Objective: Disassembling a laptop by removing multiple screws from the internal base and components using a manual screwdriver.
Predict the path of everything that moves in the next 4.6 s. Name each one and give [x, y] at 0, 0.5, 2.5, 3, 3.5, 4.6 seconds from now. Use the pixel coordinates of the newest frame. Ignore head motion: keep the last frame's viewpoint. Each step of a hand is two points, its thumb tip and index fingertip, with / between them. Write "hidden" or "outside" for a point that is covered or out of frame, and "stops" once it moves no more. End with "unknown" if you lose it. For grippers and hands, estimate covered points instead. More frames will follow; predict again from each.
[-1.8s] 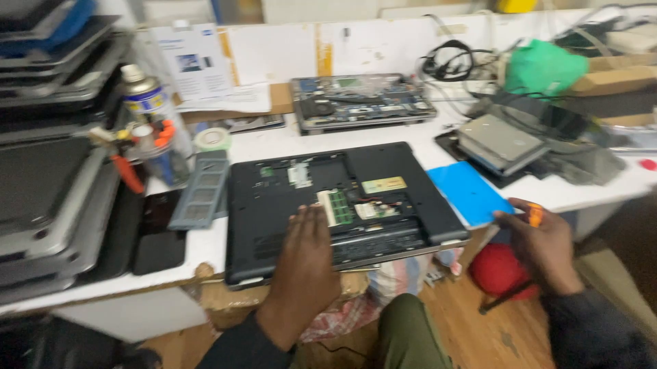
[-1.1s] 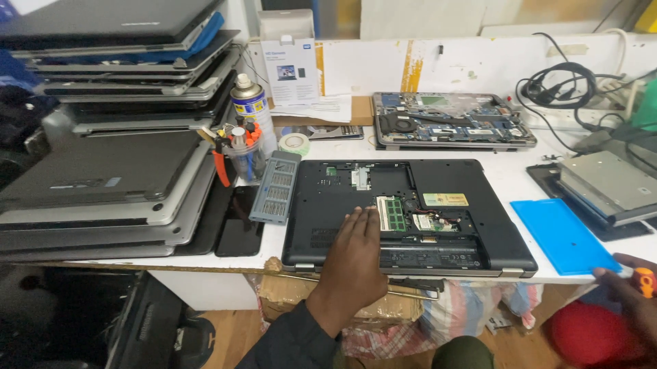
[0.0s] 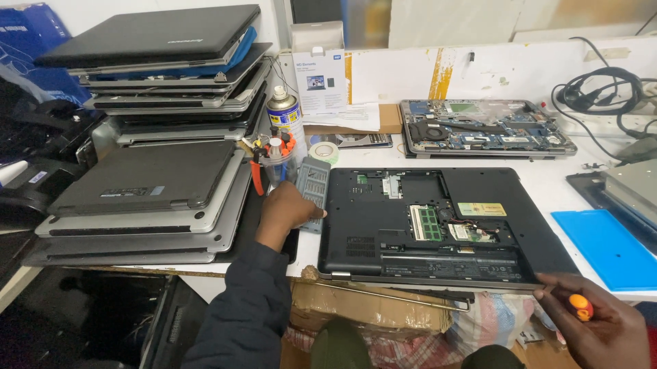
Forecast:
orange and red screwdriver: [579, 304] [589, 312] hidden hidden hidden [536, 210]
gray screwdriver bit case with dark cover: [312, 191] [301, 181] [163, 182] stops
left hand: [323, 213]/[303, 199] [308, 194]/[308, 187] unknown

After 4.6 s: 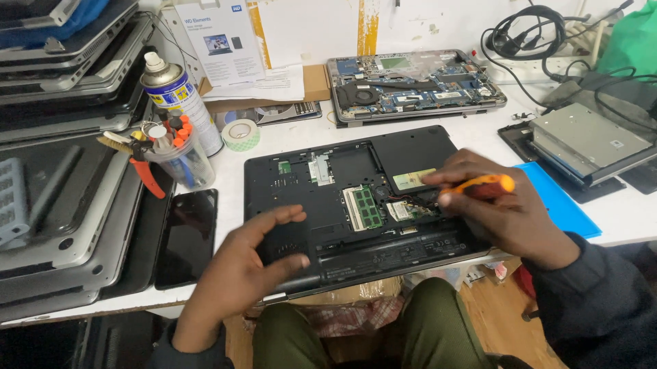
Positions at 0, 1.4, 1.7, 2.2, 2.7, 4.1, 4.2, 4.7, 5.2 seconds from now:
orange and red screwdriver: [474, 189] [336, 225] [339, 231] [339, 237] [333, 233] [323, 242] [327, 240] [326, 240] [339, 226]
left hand: [307, 259]/[303, 210] [304, 217]/[310, 190] [308, 220]/[313, 190] [338, 243]/[347, 201] [345, 239]/[347, 183] [334, 265]/[308, 208] [336, 272]/[308, 208] [334, 302]/[310, 208] [334, 299]/[311, 208]
right hand: [440, 199]/[425, 176] [337, 233]/[330, 239] [325, 232]/[325, 221] [328, 236]/[317, 226] [335, 240]/[323, 243] [344, 239]/[319, 250] [338, 242]/[322, 247] [343, 239]/[322, 249] [334, 232]/[335, 238]

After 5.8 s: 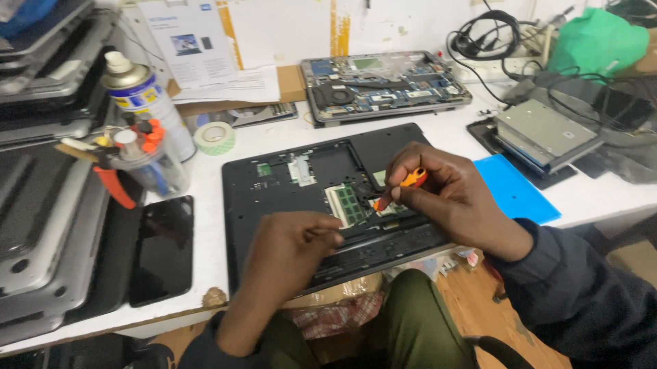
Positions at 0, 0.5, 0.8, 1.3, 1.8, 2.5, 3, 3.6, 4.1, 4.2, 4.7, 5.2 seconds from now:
orange and red screwdriver: [398, 190] [407, 201] [403, 201] [396, 203] [398, 207] [392, 208] [382, 213] [382, 212] [380, 215] [385, 213] [382, 210] [383, 207]
left hand: [335, 232]/[342, 224] [266, 224]/[287, 208] stops
right hand: [392, 188]/[394, 189] [401, 204]/[393, 204] [399, 205]/[392, 207] [380, 213]/[379, 202] [384, 212]/[384, 209] [396, 211]/[373, 220] [364, 203]/[358, 190] [389, 218]/[374, 216] [375, 214]/[368, 222] [399, 204]/[377, 227] [390, 207]/[366, 213] [396, 214]/[371, 212]

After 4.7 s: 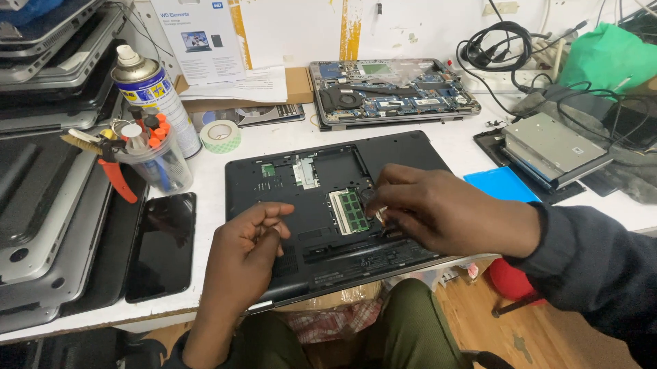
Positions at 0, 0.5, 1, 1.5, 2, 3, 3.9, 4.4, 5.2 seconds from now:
orange and red screwdriver: [390, 217] [391, 214] [405, 209] [401, 212] [400, 213] [390, 223] [391, 223] [396, 218] [400, 215]
left hand: [272, 229]/[293, 212] [271, 230]/[293, 212] [275, 223]/[292, 213] [293, 229]/[300, 222] stops
right hand: [398, 215]/[373, 219] [404, 223]/[378, 219] [416, 205]/[401, 217] [405, 209]/[397, 217] [408, 210]/[396, 219] [393, 216]/[385, 220] [393, 214]/[387, 220] [411, 218]/[380, 218] [412, 215]/[394, 226]

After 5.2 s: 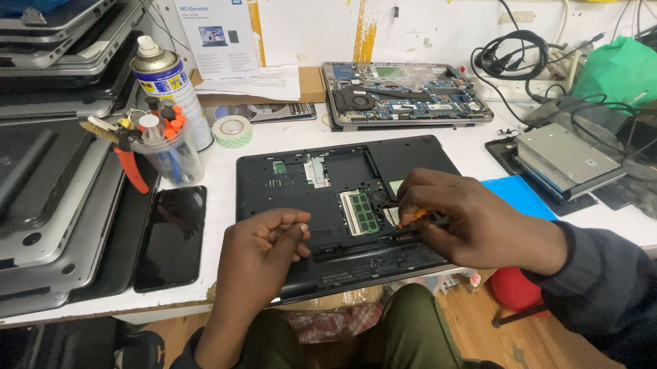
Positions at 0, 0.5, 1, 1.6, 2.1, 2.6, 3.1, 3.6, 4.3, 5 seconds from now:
orange and red screwdriver: [413, 217] [413, 220] [415, 220] [429, 192] [437, 195] [469, 201] [463, 215] [438, 215] [441, 211] [441, 207]
left hand: [299, 225]/[309, 217] [298, 226]/[309, 216] [298, 225]/[309, 217] [340, 220]/[350, 206] [382, 228]/[388, 216] [286, 206]/[290, 200] [288, 211]/[299, 223] [284, 217]/[292, 227] stops
right hand: [425, 218]/[406, 227] [428, 220]/[407, 228] [425, 219]/[408, 229] [424, 196]/[421, 205] [436, 197]/[431, 202] [472, 210]/[458, 202] [478, 216]/[459, 228] [459, 222]/[427, 215] [470, 218]/[446, 229] [448, 217]/[431, 210]

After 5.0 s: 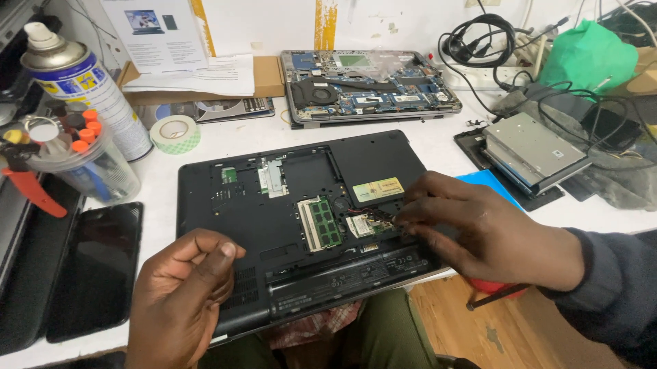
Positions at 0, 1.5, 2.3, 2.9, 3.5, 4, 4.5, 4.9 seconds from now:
orange and red screwdriver: [409, 225] [436, 236] [434, 229] [440, 231] [430, 237] [433, 237] stops
right hand: [416, 237]/[398, 228] [456, 226]/[423, 247] [438, 233]/[426, 243] [435, 235]/[427, 244] [425, 247]/[406, 242] [447, 242]/[420, 250] [430, 237]/[421, 245] [427, 238]/[421, 243]

